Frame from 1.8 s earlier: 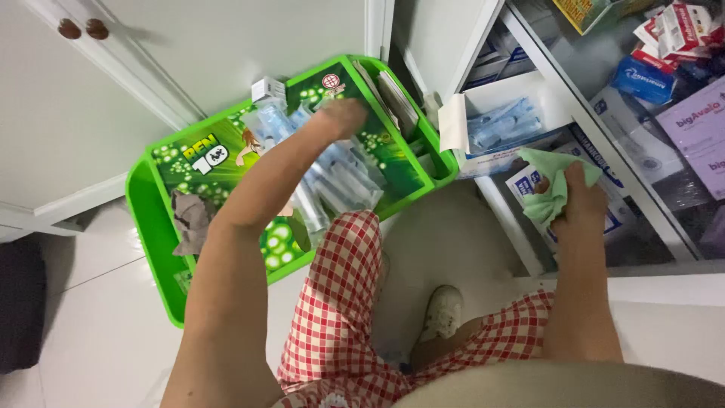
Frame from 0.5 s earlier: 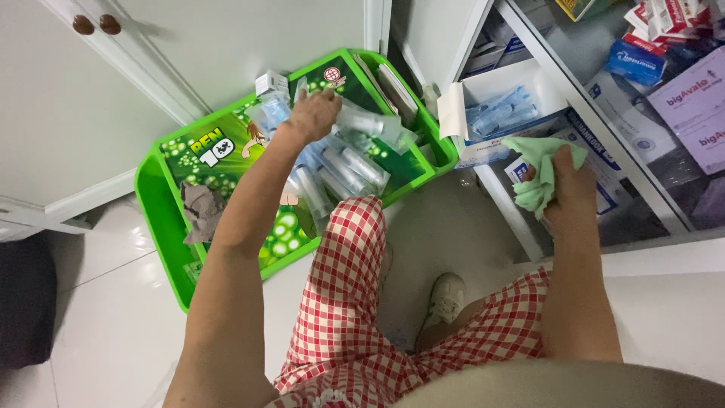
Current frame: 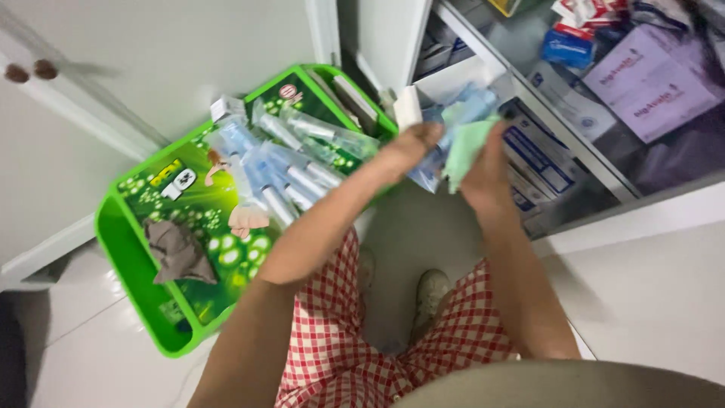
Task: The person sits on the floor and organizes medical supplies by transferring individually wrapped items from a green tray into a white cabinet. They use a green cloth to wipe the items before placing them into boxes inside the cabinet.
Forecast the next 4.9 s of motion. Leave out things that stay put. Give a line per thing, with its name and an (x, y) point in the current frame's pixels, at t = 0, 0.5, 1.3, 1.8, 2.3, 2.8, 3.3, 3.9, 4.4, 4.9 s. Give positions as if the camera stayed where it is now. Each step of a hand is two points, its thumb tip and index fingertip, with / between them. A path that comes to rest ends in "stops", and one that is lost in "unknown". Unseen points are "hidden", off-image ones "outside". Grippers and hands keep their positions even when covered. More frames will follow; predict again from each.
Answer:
light green cloth: (467, 147) (500, 133) (475, 147) (485, 140) (449, 185) (506, 180) (459, 155) (510, 163) (495, 160) (505, 162)
wrapped syringe: (451, 134) (470, 163) (465, 161) (466, 141) (446, 174) (435, 135) (459, 157) (454, 111) (464, 115) (462, 109)
left hand: (440, 130)/(446, 139) (470, 169)/(464, 179) (466, 160)/(467, 176) (457, 141)/(463, 155) (439, 184)/(450, 159) (405, 146)/(393, 140) (448, 185)/(443, 178) (440, 129)/(425, 126) (443, 134)/(444, 130) (451, 133)/(451, 132)
right hand: (498, 127)/(462, 122) (517, 120)/(499, 123) (500, 122)/(480, 133) (526, 114)/(490, 118) (447, 202)/(453, 171) (506, 173)/(516, 172) (466, 140)/(458, 146) (526, 146)/(522, 150) (500, 141)/(496, 141) (512, 143)/(508, 147)

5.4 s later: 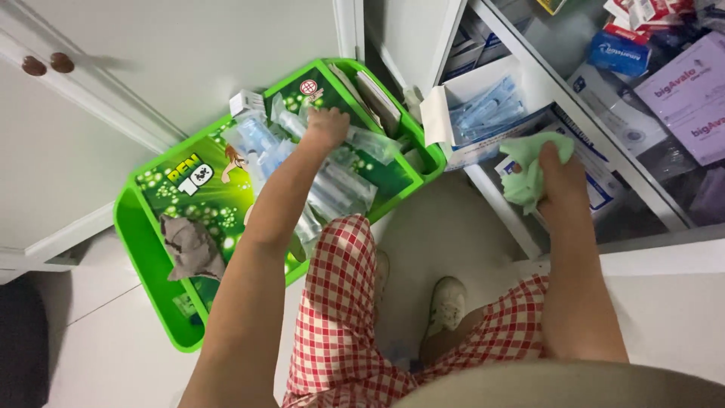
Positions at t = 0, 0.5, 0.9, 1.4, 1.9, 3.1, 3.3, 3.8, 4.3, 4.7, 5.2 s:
light green cloth: (528, 167) (516, 158) (500, 140) (565, 150) (527, 139) (457, 186) (471, 199) (483, 210) (512, 148) (533, 159) (547, 173)
wrapped syringe: (357, 138) (384, 70) (526, 140) (532, 187) (542, 196) (533, 217) (535, 206) (516, 205) (520, 143) (523, 189) (538, 94)
left hand: (342, 126)/(342, 122) (374, 81)/(375, 73) (489, 153)/(479, 125) (478, 200)/(482, 176) (489, 194)/(486, 181) (440, 137)/(454, 128) (448, 132)/(456, 125) (446, 190)/(455, 186) (464, 159)/(461, 159) (462, 201)/(465, 196) (484, 104)/(480, 106)
right hand: (546, 145)/(534, 143) (561, 132)/(522, 131) (506, 134)/(495, 122) (603, 141)/(583, 130) (530, 130)/(515, 133) (467, 217)/(457, 203) (485, 228)/(472, 217) (505, 237)/(492, 227) (538, 145)/(522, 128) (537, 156)/(542, 146) (559, 160)/(559, 150)

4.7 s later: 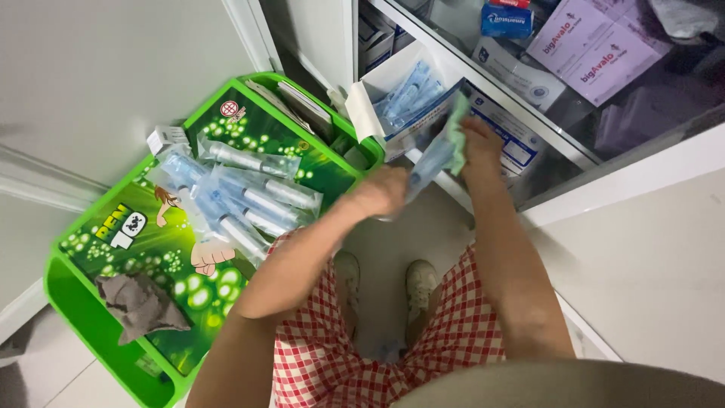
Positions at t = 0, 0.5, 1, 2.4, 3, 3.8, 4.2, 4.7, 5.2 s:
light green cloth: (457, 134) (471, 144) (470, 135) (446, 140) (445, 110) (454, 135) (438, 119) (435, 140) (465, 111)
wrapped syringe: (428, 164) (418, 86) (421, 86) hidden hidden hidden hidden hidden hidden
wrapped syringe: (248, 158) (248, 158) (248, 158) (257, 148) (434, 92) (417, 132) (415, 158) (403, 123) (417, 146)
left hand: (400, 189)/(403, 183) (400, 93)/(397, 96) (410, 108)/(418, 98) (234, 143)/(237, 139) (426, 131)/(416, 107) (412, 133)/(414, 137) (418, 149)/(423, 161) (399, 128)/(403, 123) (411, 169)/(414, 153)
right hand: (459, 130)/(461, 120) (477, 130)/(475, 120) (474, 128)/(472, 117) (459, 116)/(449, 117) (471, 101)/(438, 95) (476, 111)/(450, 116) (450, 100)/(433, 104) (460, 109)/(438, 121) (473, 89)/(460, 96)

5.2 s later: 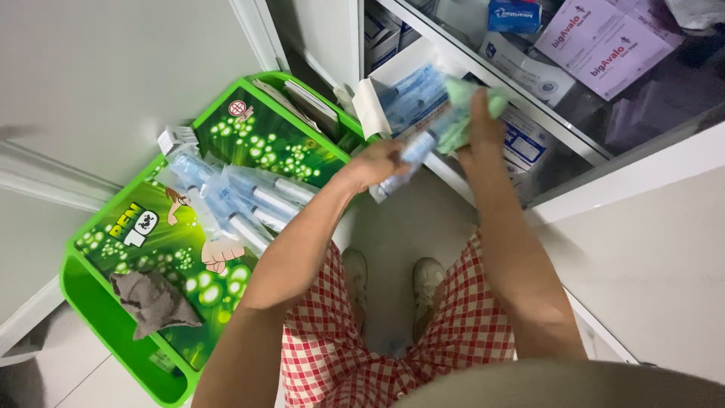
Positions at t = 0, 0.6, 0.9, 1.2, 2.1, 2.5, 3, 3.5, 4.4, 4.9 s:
light green cloth: (467, 113) (388, 182) (410, 204) (408, 197) (411, 190) (413, 188) (411, 185) (408, 167) (410, 159) (429, 138)
wrapped syringe: (417, 150) (365, 79) (384, 114) (417, 90) (421, 92) (420, 95) hidden hidden hidden hidden
wrapped syringe: (284, 189) (284, 189) (284, 189) (284, 189) (284, 189) (284, 189) (284, 189) (284, 189) (275, 201) (341, 117)
left hand: (411, 173)/(414, 156) (378, 98)/(378, 98) (380, 123)/(369, 111) (406, 87)/(405, 84) (410, 100)/(411, 82) (413, 110)/(414, 96) (246, 215)/(274, 182) (226, 193)/(240, 188) (265, 183)/(270, 179) (345, 132)/(336, 124)
right hand: (475, 91)/(462, 98) (390, 191)/(391, 189) (411, 220)/(420, 205) (412, 217)/(421, 199) (414, 211)/(425, 191) (415, 209)/(422, 183) (412, 204)/(420, 179) (405, 191)/(413, 164) (403, 174)/(410, 153) (433, 135)/(422, 131)

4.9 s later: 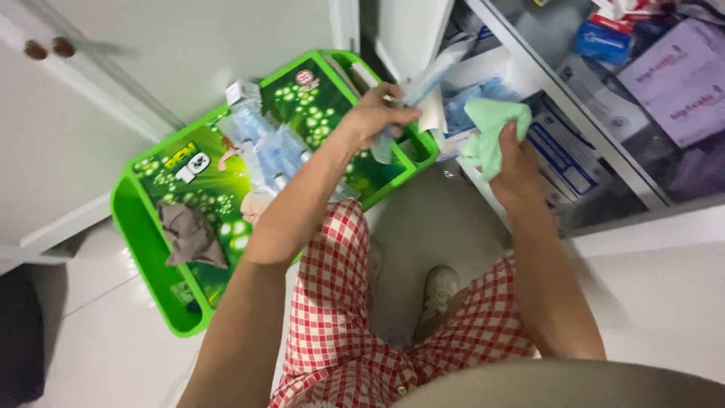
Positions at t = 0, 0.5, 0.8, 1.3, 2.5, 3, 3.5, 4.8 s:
light green cloth: (494, 131) (508, 131) (515, 135) (487, 141) (485, 144) (480, 202) (546, 166) (527, 155)
wrapped syringe: (419, 91) (472, 155) (492, 157) (482, 136) (489, 137) (483, 195) (464, 78) (510, 98)
left hand: (413, 109)/(405, 100) (470, 170)/(473, 160) (478, 175)/(487, 165) (482, 145)/(487, 147) (470, 170)/(473, 158) (456, 177)/(475, 163) (418, 129)/(409, 119) (488, 102)/(491, 82)
right hand: (501, 128)/(488, 124) (489, 126)/(493, 105) (532, 118)/(531, 109) (522, 120)/(499, 122) (501, 130)/(483, 133) (469, 204)/(475, 187) (547, 149)/(540, 158) (555, 131)/(537, 129)

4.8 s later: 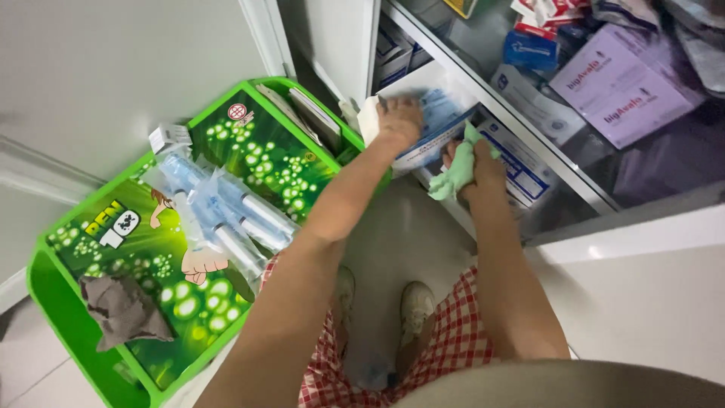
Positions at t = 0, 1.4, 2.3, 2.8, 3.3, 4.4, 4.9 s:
light green cloth: (459, 167) (420, 167) (447, 150) (483, 146) (428, 156) (418, 200) (466, 172)
wrapped syringe: (261, 211) (309, 137) (415, 175) (414, 177) (400, 188) (390, 186) (374, 135)
left hand: (413, 118)/(414, 97) (299, 152)/(299, 140) (424, 191)/(417, 175) (403, 190)/(407, 186) (407, 187)/(415, 175) (370, 183)/(369, 169) (333, 146)/(326, 143)
right hand: (480, 140)/(464, 139) (444, 126)/(420, 131) (475, 120)/(449, 124) (503, 126)/(475, 122) (425, 134)/(418, 137) (415, 214)/(420, 198) (449, 169)/(462, 166)

